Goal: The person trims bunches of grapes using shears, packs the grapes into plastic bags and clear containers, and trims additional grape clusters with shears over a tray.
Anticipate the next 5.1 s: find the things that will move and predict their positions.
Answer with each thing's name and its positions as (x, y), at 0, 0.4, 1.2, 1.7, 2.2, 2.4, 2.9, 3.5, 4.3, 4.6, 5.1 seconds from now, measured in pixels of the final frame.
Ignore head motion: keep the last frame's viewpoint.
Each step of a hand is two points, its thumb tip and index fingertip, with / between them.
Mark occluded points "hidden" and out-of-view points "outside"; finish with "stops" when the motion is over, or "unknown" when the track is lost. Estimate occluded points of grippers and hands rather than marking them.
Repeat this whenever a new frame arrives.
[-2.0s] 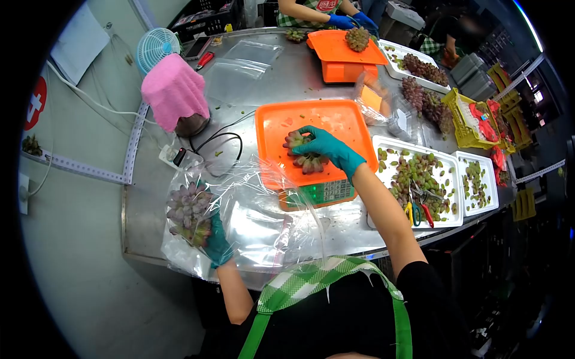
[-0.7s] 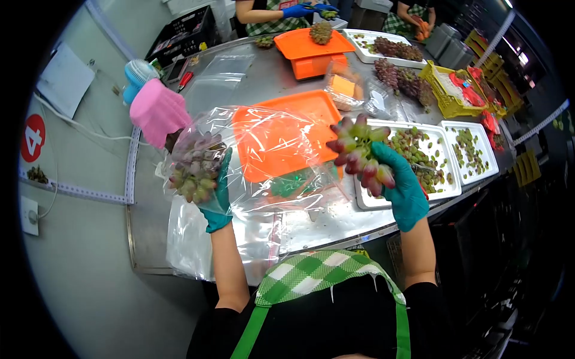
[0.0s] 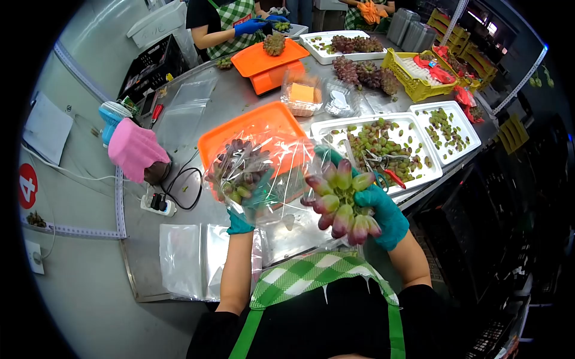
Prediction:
small green-purple grape cluster: (342, 201) (357, 205) (343, 171) (334, 165) (328, 162) (316, 149) (314, 138) (335, 182) (331, 211) (335, 203) (312, 211)
clear plastic bag with grapes: (256, 175) (258, 166) (313, 179) (317, 183) (316, 182) (314, 171) (319, 159) (327, 184) (347, 181) (346, 166) (341, 138)
left hand: (223, 177)/(236, 157) (223, 164)/(234, 144) (284, 171)/(291, 158) (295, 181)/(298, 168) (307, 183)/(312, 170) (305, 174)/(309, 159) (308, 166)/(307, 151) (316, 188)/(313, 172) (329, 178)/(327, 162) (326, 164)/(328, 147) (345, 131)/(324, 100)
right hand: (359, 202)/(322, 174) (364, 201)/(345, 180) (348, 165)/(344, 148) (342, 161)/(348, 142) (358, 201)/(357, 161) (413, 199)/(420, 163) (381, 192)/(384, 176) (397, 159)/(382, 137) (424, 110)/(412, 90) (403, 99)/(392, 74) (350, 137)/(355, 117)

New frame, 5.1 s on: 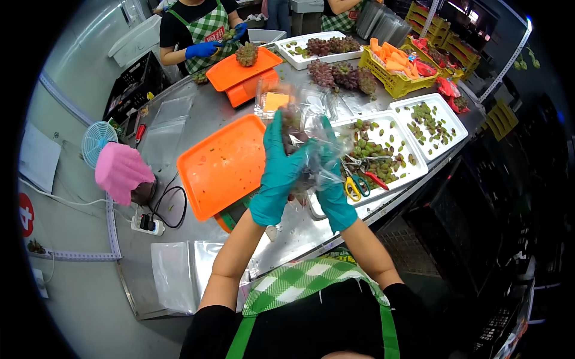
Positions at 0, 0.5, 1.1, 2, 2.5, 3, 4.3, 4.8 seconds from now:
small green-purple grape cluster: (285, 225) (263, 235) hidden hidden hidden hidden hidden hidden
clear plastic bag with grapes: (305, 151) (247, 204) (196, 327) (201, 287) (185, 262) (171, 237) (221, 164) (217, 165)
clear clamshell container with label and orange pad: (276, 100) (276, 100) (276, 100) (278, 101) (283, 102) (228, 132) (223, 170) (221, 171)
left hand: (308, 143)/(284, 113) (210, 214)/(226, 195) (218, 318)/(203, 316) (189, 280)/(190, 269) (187, 255)/(189, 244) (165, 249)/(169, 233) (215, 144)/(218, 146) (203, 186)/(191, 175)
right hand: (313, 149)/(320, 126) (272, 174)/(255, 181) (194, 311)/(181, 303) (252, 105)/(258, 105) (272, 102)/(274, 103) (255, 151)/(249, 149) (242, 184)/(241, 165) (226, 135)/(222, 122)

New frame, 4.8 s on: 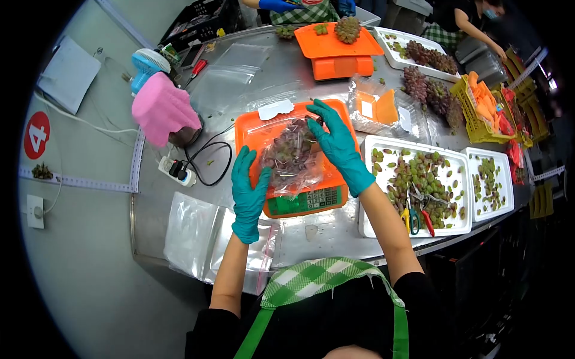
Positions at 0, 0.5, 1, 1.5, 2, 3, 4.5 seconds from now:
clear plastic bag with grapes: (291, 154) (291, 156) (289, 155) (273, 157) (271, 154) (269, 150) (296, 155)
clear clamshell container with label and orange pad: (289, 157) (286, 157) (287, 152) (272, 156) (268, 156) (273, 152) (296, 155)
left hand: (265, 170)/(254, 153) (270, 155)/(268, 144) (265, 149)/(265, 145) (255, 140)/(257, 138) (253, 141)/(257, 135) (229, 134)/(234, 133) (285, 186)/(239, 155)
right hand: (314, 124)/(315, 105) (319, 136)/(306, 114) (316, 150)/(302, 123) (302, 152)/(289, 129) (275, 153)/(280, 121) (284, 152)/(292, 123) (323, 90)/(319, 99)

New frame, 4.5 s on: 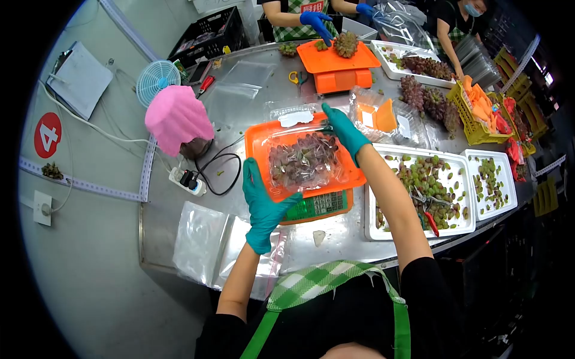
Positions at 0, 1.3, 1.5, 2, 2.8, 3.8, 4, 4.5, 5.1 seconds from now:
clear plastic bag with grapes: (304, 160) (306, 163) (305, 162) (307, 179) (408, 321) outside outside hidden hidden
clear clamshell container with label and orange pad: (304, 158) (306, 159) (305, 158) (308, 177) (408, 319) outside outside hidden hidden
left hand: (294, 188)/(252, 160) (271, 184)/(274, 191) (270, 184)/(275, 189) (276, 204)/(278, 202) (388, 314)/(384, 313) (398, 334)/(394, 333) (399, 331)/(396, 330) (390, 297)/(386, 299) (442, 221)/(439, 222)
right hand: (326, 101)/(323, 111) (345, 179)/(340, 187) (343, 176)/(337, 183) (349, 201)/(345, 199) (396, 347)/(389, 338) outside outside (415, 345)/(412, 349) (472, 183)/(471, 184)

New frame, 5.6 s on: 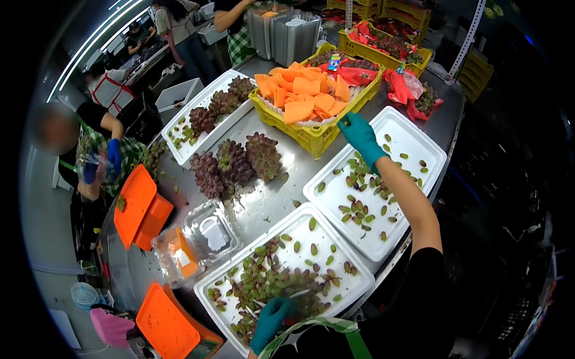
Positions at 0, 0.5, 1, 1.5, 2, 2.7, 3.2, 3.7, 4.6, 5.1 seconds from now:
red paper grape wrapper: (358, 74) (358, 74) (361, 74) (300, 119) (249, 318) (276, 338) (403, 105) (353, 163) stops
large red-purple grape bunch: hidden hidden hidden hidden (233, 300) (236, 330) (248, 313) (245, 308) (236, 337) (235, 347)
red-handled pruning shears: (286, 317) (286, 317) (286, 317) (286, 317) (286, 317) (286, 317) (286, 317) (286, 317) (276, 301) (296, 286)
left hand: (286, 304)/(289, 302) (280, 283)/(282, 281) (291, 257)/(292, 254) (285, 202)/(304, 197) (215, 309)/(224, 286) (268, 343)/(263, 341) (266, 335)/(264, 324) (246, 329)/(248, 320) (211, 343)/(218, 320) (212, 345)/(222, 324)
right hand: (340, 123)/(345, 120) (351, 67)/(345, 56) (352, 69)/(348, 58) (315, 130)/(302, 99) (273, 337)/(263, 291) (274, 344)/(270, 318) (419, 87)/(404, 88) (237, 300)/(236, 284) (259, 338)/(250, 302) (297, 315)/(279, 295)

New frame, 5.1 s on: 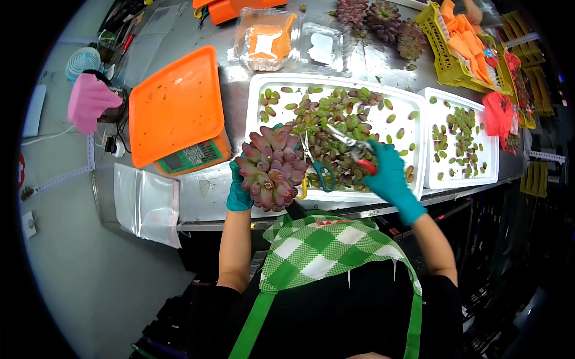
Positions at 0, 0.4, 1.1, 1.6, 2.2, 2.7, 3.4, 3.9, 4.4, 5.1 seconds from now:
large red-purple grape bunch: (271, 167) (282, 169) (298, 168) (308, 166) (313, 169) (313, 161) (317, 163) (307, 165) stops
red-handled pruning shears: (358, 151) (359, 159) (356, 161) (360, 157) (322, 143) (342, 137) (359, 137) (366, 134) (368, 173) (362, 176)
left hand: (251, 145)/(277, 129) (247, 147)/(280, 137) (278, 159)/(293, 137) (286, 145)/(302, 143) (297, 143)/(309, 145) (294, 141)/(309, 142) (295, 142)/(310, 143) (278, 145)/(300, 144) (286, 149)/(298, 140) (282, 149)/(297, 143)
right hand: (367, 175)/(372, 142) (388, 173)/(369, 135) (386, 175)/(373, 140) (388, 172)/(384, 146) (335, 164)/(343, 133) (345, 149)/(356, 127) (357, 150)/(372, 127) (375, 151)/(386, 124) (387, 186)/(388, 157) (379, 194)/(383, 165)

